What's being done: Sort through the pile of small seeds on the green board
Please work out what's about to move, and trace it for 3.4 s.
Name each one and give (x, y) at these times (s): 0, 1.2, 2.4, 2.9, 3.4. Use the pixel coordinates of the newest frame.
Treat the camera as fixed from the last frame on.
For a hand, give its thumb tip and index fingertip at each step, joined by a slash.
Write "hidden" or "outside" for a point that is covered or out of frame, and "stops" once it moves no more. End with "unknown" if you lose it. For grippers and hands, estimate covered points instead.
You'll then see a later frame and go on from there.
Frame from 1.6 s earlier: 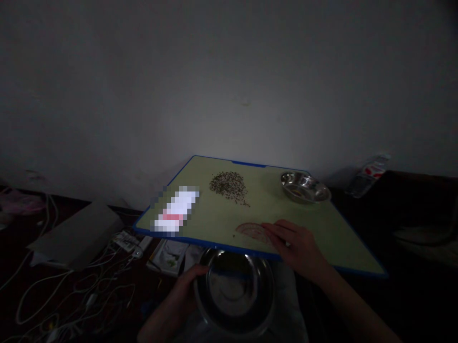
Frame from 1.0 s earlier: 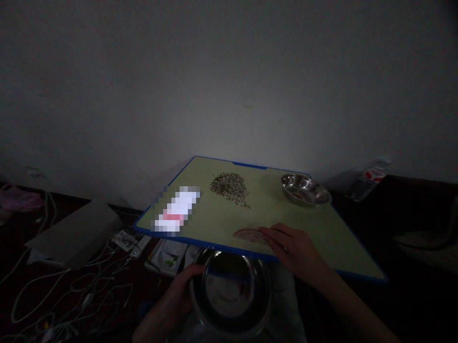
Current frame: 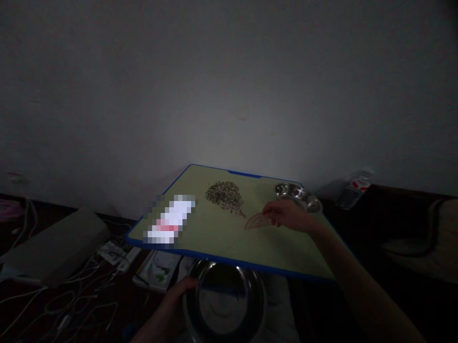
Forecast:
translucent pink plastic protractor: (258, 221) (242, 187) (248, 190) (222, 217) (222, 214)
large stainless steel bowl: (224, 301) (226, 301) hidden hidden (200, 283)
left hand: (203, 279)/(212, 282) (195, 262)/(201, 260) unknown
right hand: (268, 215)/(264, 218) (240, 183)/(238, 184) (250, 190)/(252, 194) (226, 231)/(224, 229) (225, 230)/(220, 216)

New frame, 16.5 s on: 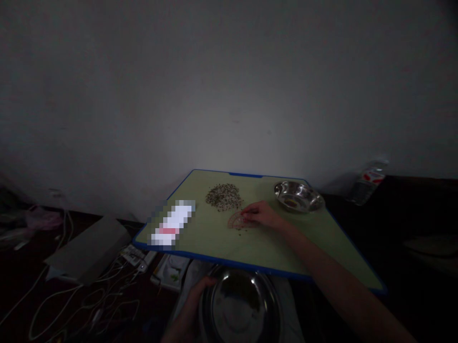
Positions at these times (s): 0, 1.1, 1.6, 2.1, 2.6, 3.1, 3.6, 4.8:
translucent pink plastic protractor: (239, 220) (239, 222) (239, 224) (239, 223) (262, 219) (259, 250) (254, 233) (229, 257)
large stainless steel bowl: hidden hidden hidden hidden (240, 303) (240, 304) (228, 303) (223, 300)
right hand: (243, 218)/(241, 216) (243, 219)/(241, 218) (243, 220)/(241, 219) (243, 220)/(241, 218) (270, 221)/(268, 219) (274, 263)/(263, 257) (264, 239)/(259, 235) (241, 260)/(234, 257)

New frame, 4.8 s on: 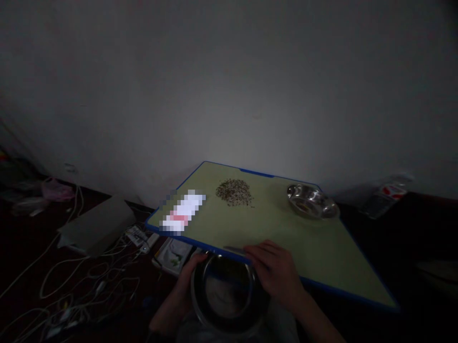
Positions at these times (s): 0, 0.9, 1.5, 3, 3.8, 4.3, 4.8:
translucent pink plastic protractor: (238, 251) (241, 214) (261, 213) (256, 213) (266, 208) (261, 210) (264, 203)
left hand: (206, 256)/(212, 258) (210, 256)/(214, 263) (211, 257)/(214, 264) (211, 258)/(215, 264) stops
right hand: (251, 255)/(243, 251) (246, 227)/(241, 221) (270, 222)/(262, 215) (264, 226)/(254, 214) (273, 216)/(268, 213) (268, 221)/(262, 215) (270, 209)/(266, 208)

